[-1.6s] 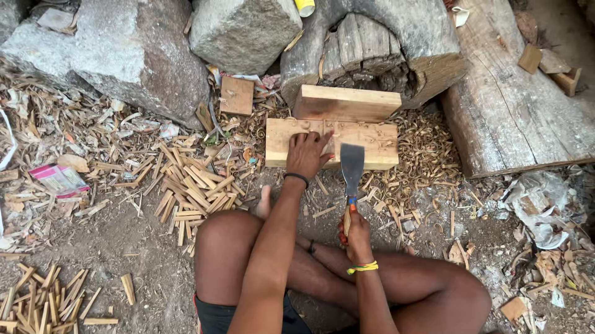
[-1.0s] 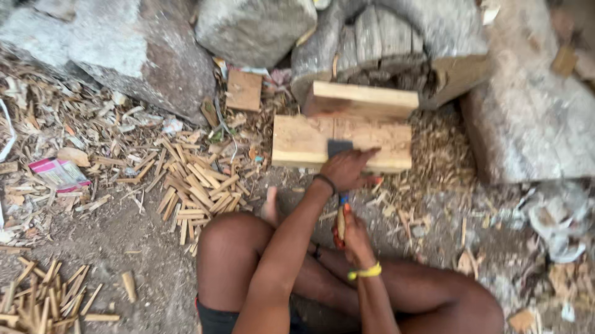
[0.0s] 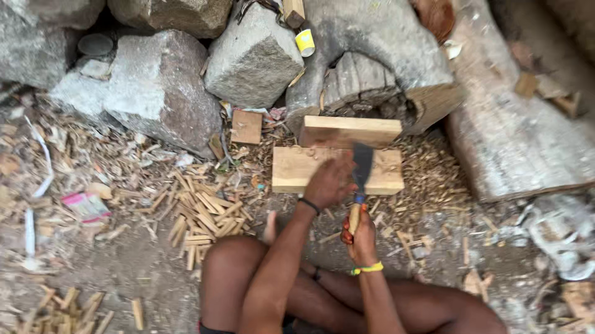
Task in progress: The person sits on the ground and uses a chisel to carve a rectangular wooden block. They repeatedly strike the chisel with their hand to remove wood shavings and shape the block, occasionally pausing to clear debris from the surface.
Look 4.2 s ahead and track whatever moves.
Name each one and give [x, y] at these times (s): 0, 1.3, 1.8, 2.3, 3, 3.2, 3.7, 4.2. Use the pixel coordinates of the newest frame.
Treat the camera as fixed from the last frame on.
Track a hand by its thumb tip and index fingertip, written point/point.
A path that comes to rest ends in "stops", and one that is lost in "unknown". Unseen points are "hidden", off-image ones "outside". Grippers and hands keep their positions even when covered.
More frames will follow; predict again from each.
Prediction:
wide-blade chisel with wooden handle: [360, 189] [359, 201] [362, 201] [362, 209] [356, 202] [346, 198] [343, 190] [346, 189]
small wooden peg: hidden [309, 190] [261, 218] [185, 231] hidden hidden hidden hidden
left hand: [356, 185]/[349, 157] [303, 196]/[306, 186] [259, 225]/[261, 211] [186, 234]/[180, 226] [100, 326]/outside [128, 285]/[92, 285] [153, 215]/[147, 210] [143, 197]/[139, 194]
right hand: [366, 207]/[350, 216] [354, 214]/[346, 226] [358, 214]/[351, 227] [331, 209]/[328, 225] [355, 213]/[350, 225] [343, 212]/[340, 223] [340, 205]/[338, 216] [341, 203]/[340, 213]

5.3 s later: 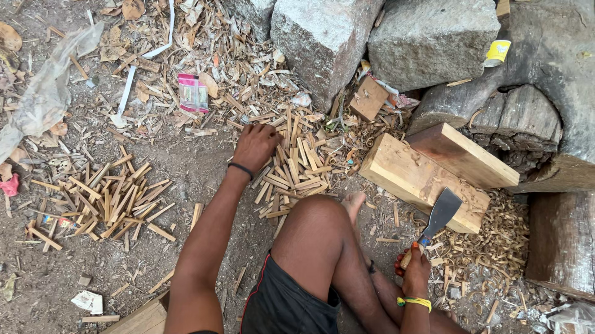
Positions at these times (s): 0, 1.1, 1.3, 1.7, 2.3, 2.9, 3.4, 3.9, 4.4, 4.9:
wide-blade chisel with wooden handle: [429, 232] [424, 239] [423, 238] [424, 238] [421, 241] [422, 241] [420, 243] [419, 242] [419, 244] [412, 238]
small wooden peg: hidden hidden hidden hidden [436, 178] [425, 171] [430, 173] stops
left hand: [272, 142]/[277, 139] [418, 188]/[404, 185] [410, 181]/[398, 178] [419, 188]/[408, 185] [434, 192]/[427, 161] [415, 187]/[426, 174] [421, 189]/[426, 175] [417, 186]/[432, 169] [449, 242]/[460, 213] [448, 246]/[441, 234]
right hand: [415, 244]/[407, 251] [408, 253]/[398, 259] [409, 251]/[399, 256] [410, 251]/[400, 255] [408, 257]/[399, 263] stops

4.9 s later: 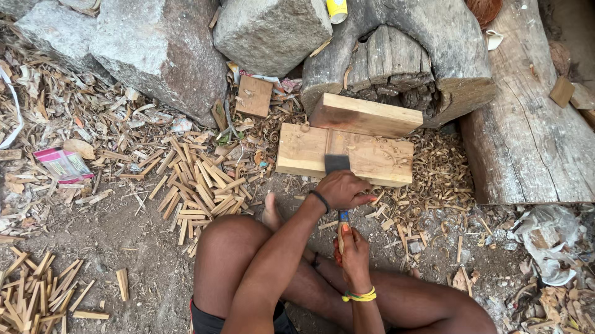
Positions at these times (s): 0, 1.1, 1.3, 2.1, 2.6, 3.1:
wide-blade chisel with wooden handle: [342, 206] [343, 204] [342, 202] [339, 174] [398, 182] [369, 197]
left hand: [374, 200]/[367, 190] [374, 194]/[364, 190] [371, 187]/[369, 178] [369, 158]/[362, 156] [344, 154]/[340, 143] [331, 155]/[331, 140]
right hand: [347, 227]/[338, 236] [349, 227]/[339, 234] [346, 226]/[337, 234] [336, 191]/[328, 205] [395, 203]/[375, 204] [365, 216]/[357, 226]

